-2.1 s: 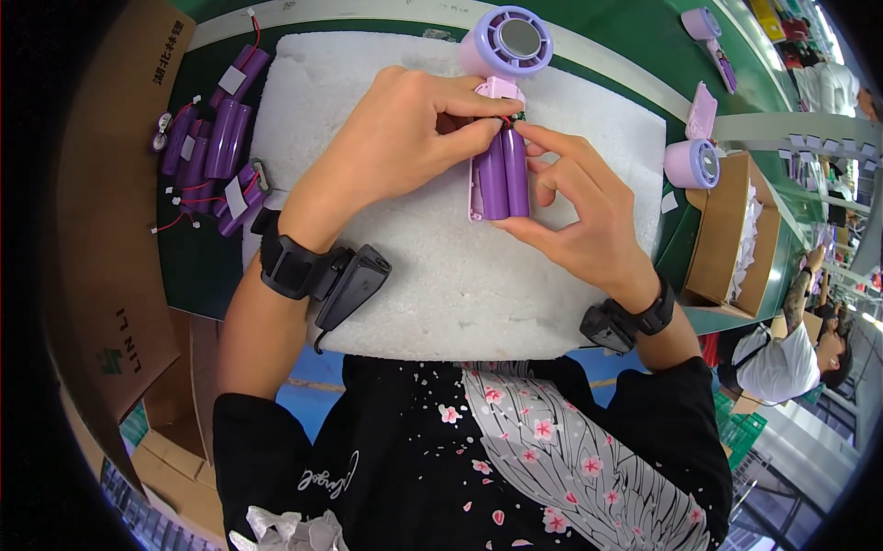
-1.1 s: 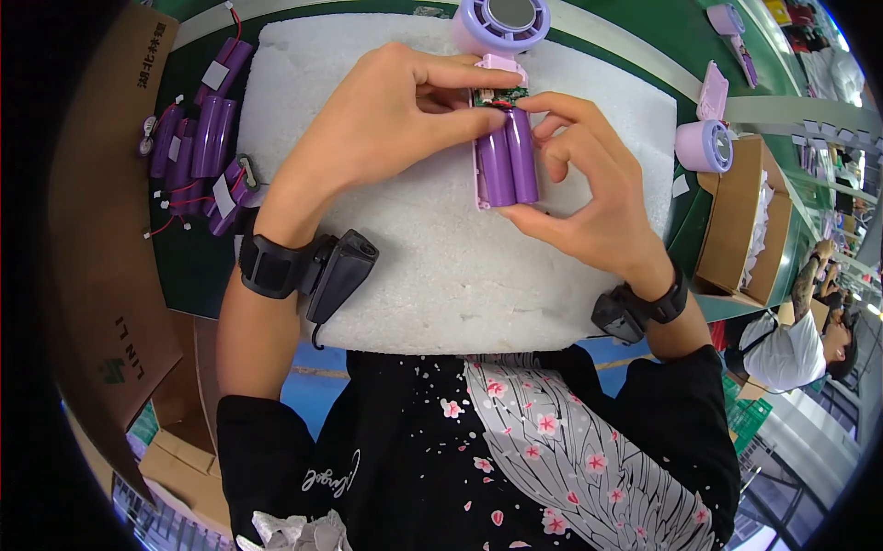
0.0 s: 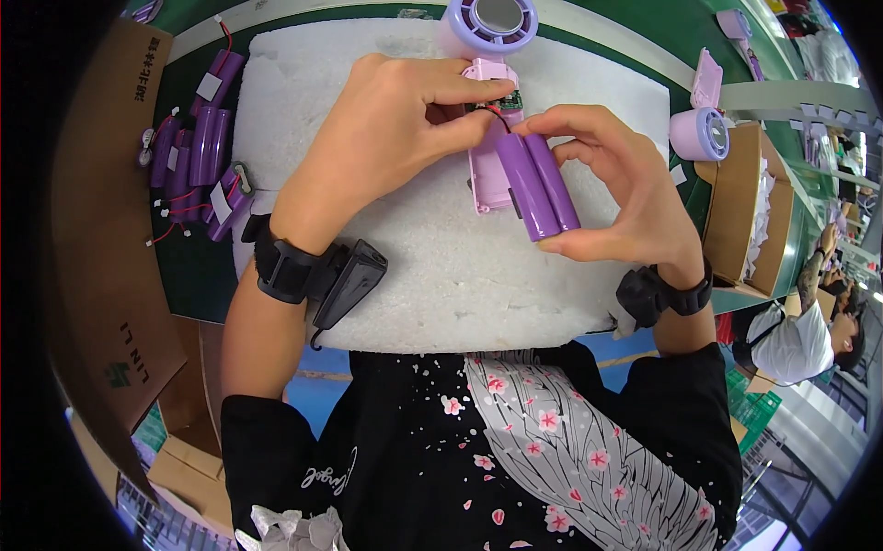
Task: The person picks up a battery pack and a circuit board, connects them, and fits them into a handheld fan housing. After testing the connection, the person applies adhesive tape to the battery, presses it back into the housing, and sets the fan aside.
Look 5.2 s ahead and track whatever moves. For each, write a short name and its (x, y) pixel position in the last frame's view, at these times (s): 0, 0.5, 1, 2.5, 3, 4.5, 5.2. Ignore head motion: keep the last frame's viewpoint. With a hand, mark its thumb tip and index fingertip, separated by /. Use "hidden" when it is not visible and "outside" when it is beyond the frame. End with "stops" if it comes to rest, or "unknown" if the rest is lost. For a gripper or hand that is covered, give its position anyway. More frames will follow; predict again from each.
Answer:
lilac handheld fan housing: (490, 73) (487, 73) (486, 72) (509, 95) (510, 99) hidden (736, 8)
purple two-cell battery pack: (538, 186) (500, 172) (500, 169) (508, 179) (508, 176) hidden (739, 24)
small green circuit board: (504, 101) (503, 99) (503, 100) (505, 127) (507, 129) hidden hidden
lilac handheld fan housing: hidden hidden hidden hidden hidden outside (528, 110)
purple two-cell battery pack: (217, 83) (217, 83) (217, 83) (217, 83) (217, 83) hidden (602, 104)
left hand: (468, 116)/(497, 81) (467, 112)/(498, 83) (466, 113)/(494, 82) (504, 177)/(518, 109) (489, 178)/(517, 116) (304, 8)/outside (495, 130)/(508, 96)
right hand: (552, 253)/(534, 122) (506, 214)/(498, 124) (506, 212)/(506, 146) (499, 150)/(514, 131) (514, 202)/(517, 154) outside (548, 139)/(573, 103)

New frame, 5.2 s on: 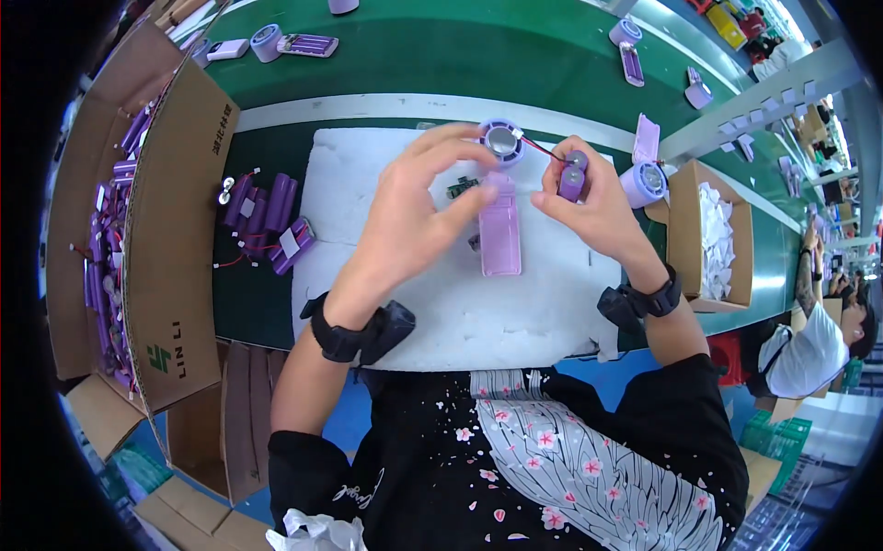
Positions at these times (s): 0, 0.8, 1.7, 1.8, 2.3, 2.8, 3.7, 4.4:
purple two-cell battery pack: (573, 176) (528, 237) (541, 242) (544, 238) (569, 217) (564, 222) (554, 216) (548, 221)
small green circuit board: (462, 189) (468, 199) (489, 207) (489, 204) (485, 197) (483, 190) (482, 198) (496, 184)
left hand: (488, 194)/(494, 170) (466, 213)/(479, 205) (470, 216)/(491, 204) (477, 220)/(497, 205) (485, 219)/(496, 202) (507, 204)/(502, 204) (485, 214)/(494, 200) (486, 207)/(497, 178)
right hand: (528, 204)/(544, 175) (509, 214)/(524, 201) (514, 224)/(515, 210) (513, 225)/(514, 209) (525, 200)/(527, 183) (519, 210)/(521, 196) (511, 214)/(509, 201) (512, 219)/(510, 205)

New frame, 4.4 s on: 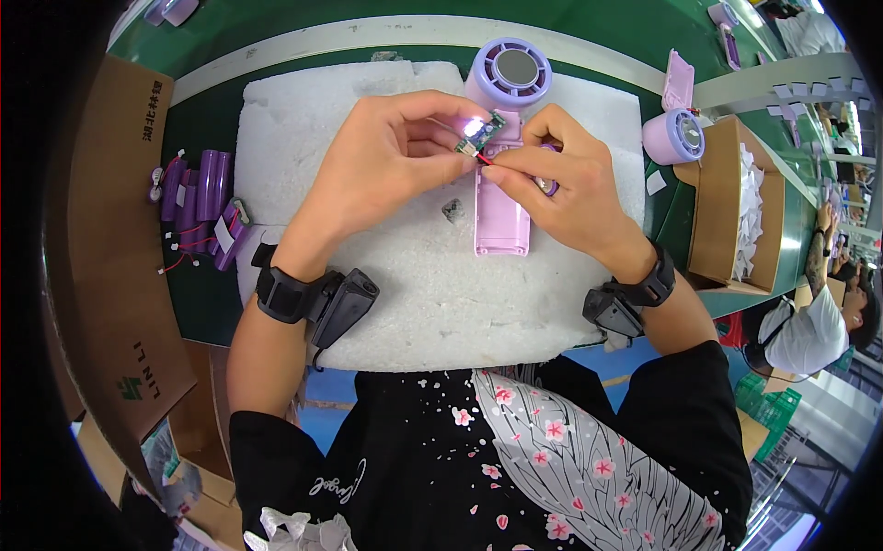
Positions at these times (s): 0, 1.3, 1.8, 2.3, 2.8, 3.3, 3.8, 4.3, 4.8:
lilac handheld fan housing: (506, 134) (509, 144) (512, 142) (508, 140) (509, 142) (512, 140) (486, 116) (489, 121) (496, 118)
purple two-cell battery pack: (548, 171) (544, 155) (572, 155) (571, 167) (567, 175) (573, 178) (552, 154) (547, 160) (554, 157)
small green circuit board: (480, 134) (514, 137) (518, 145) (514, 151) (513, 152) (519, 159) (487, 135) (490, 142) (501, 138)
left hand: (467, 165)/(482, 125) (474, 159)/(492, 130) (492, 172)/(508, 123) (491, 169)/(507, 131) (493, 168)/(513, 132) (480, 165)/(521, 138) (459, 159)/(493, 128) (474, 163)/(501, 130) (478, 156)/(510, 126)
right hand: (501, 176)/(499, 160) (505, 153)/(514, 119) (530, 152)/(538, 132) (526, 157)/(533, 138) (522, 162)/(532, 142) (532, 189)/(537, 160) (577, 154)/(574, 132) (560, 175)/(561, 161) (571, 169)/(570, 159)

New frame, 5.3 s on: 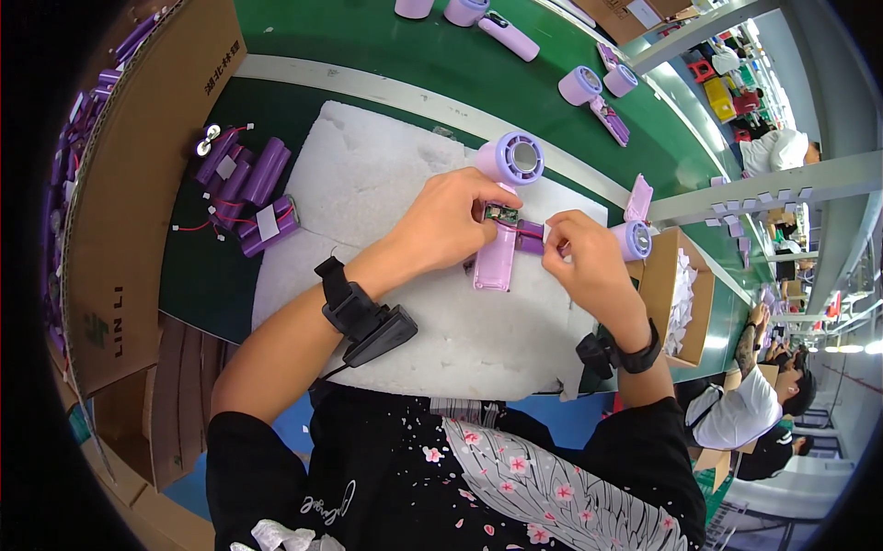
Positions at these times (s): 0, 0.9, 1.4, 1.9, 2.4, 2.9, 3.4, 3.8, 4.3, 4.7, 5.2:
lilac handheld fan housing: (504, 197) (497, 191) (493, 192) (493, 190) (494, 189) (498, 189) (497, 183) (506, 202) (526, 190) (598, 84) hidden
purple two-cell battery pack: (537, 238) (535, 276) (545, 265) (505, 268) (494, 258) (494, 251) (489, 244) (494, 264) (501, 236) (615, 103) hidden
small green circuit board: (501, 215) (495, 209) (496, 211) (502, 211) (503, 212) (497, 209) (491, 205) (500, 222) (516, 198) hidden hidden
left hand: (482, 225)/(512, 205) (481, 221)/(505, 199) (485, 221)/(506, 196) (484, 216)/(506, 196) (478, 214)/(510, 198) (481, 210)/(515, 194) (487, 242)/(501, 198) (492, 260)/(510, 216) (497, 236)/(520, 189) (499, 207)/(508, 178) (519, 190)/(512, 188)
right hand: (549, 249)/(556, 243) (528, 274)/(521, 219) (564, 317)/(519, 222) (510, 312)/(506, 231) (489, 298)/(500, 243) (491, 287)/(511, 265) (484, 271)/(503, 219) (506, 249)/(506, 230) (493, 258)/(519, 208) (540, 97)/(563, 77) (500, 16)/(529, 6)

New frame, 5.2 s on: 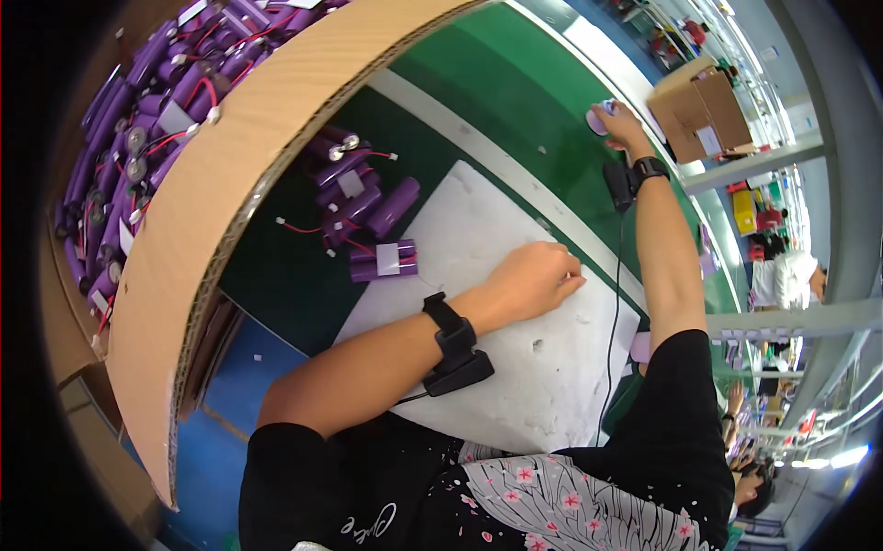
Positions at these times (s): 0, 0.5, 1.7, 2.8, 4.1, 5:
lilac handheld fan housing: (603, 118) (641, 145) (570, 311) stops
purple two-cell battery pack: (384, 260) (384, 260) (525, 266) (568, 348) (571, 345) (595, 341)
small green circuit board: hidden hidden (554, 301) (528, 300) (534, 318) (537, 308)
left hand: (577, 281)/(570, 277) (577, 264)/(573, 259) (484, 320)/(550, 324) (522, 312)/(540, 303) (520, 318)/(541, 322) (535, 330)/(544, 319)
right hand: (588, 108)/(613, 104) (643, 185)/(648, 160) (581, 334)/(559, 337) (549, 325)/(568, 323) (548, 337)/(562, 325) (565, 332)/(579, 317)

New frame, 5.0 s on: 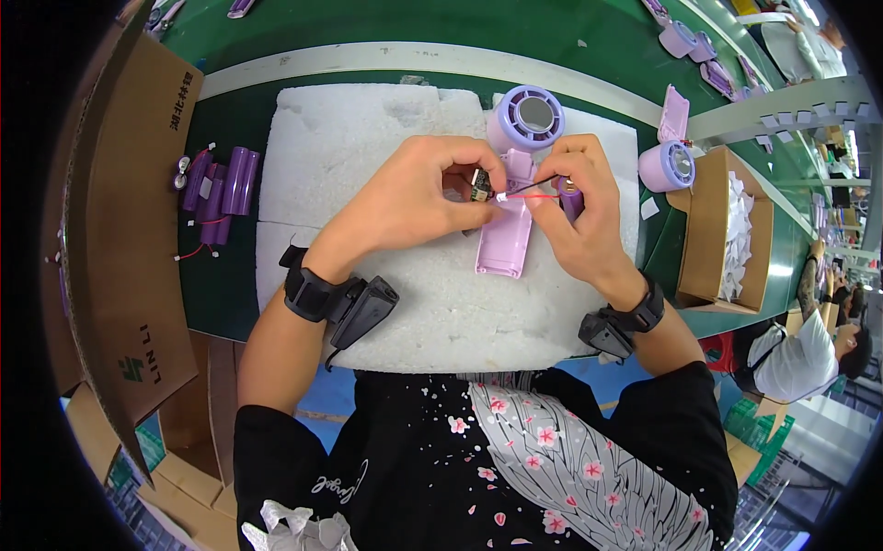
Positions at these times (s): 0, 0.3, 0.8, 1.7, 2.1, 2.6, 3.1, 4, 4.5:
purple two-cell battery pack: (570, 198) (569, 200) (560, 200) (562, 199) (557, 205) (554, 202) (548, 205) (556, 194) (570, 204)
small green circuit board: (480, 185) (470, 176) (465, 172) (478, 177) (488, 170) (500, 169) (514, 177) (524, 175) (524, 184)
left hand: (489, 213)/(494, 194) (500, 197)/(492, 191) (494, 191)/(491, 190) (482, 210)/(502, 180) (478, 207)/(489, 166) (479, 195)/(501, 163) (485, 198)/(510, 163) (490, 190)/(511, 165) (482, 190)/(512, 161)
right hand: (531, 198)/(539, 173) (521, 204)/(534, 182) (516, 205)/(525, 195) (515, 198)/(515, 188) (512, 202)/(515, 192) (510, 202)/(515, 194) (515, 197)/(524, 162) (520, 192)/(531, 158) (528, 194)/(545, 175)

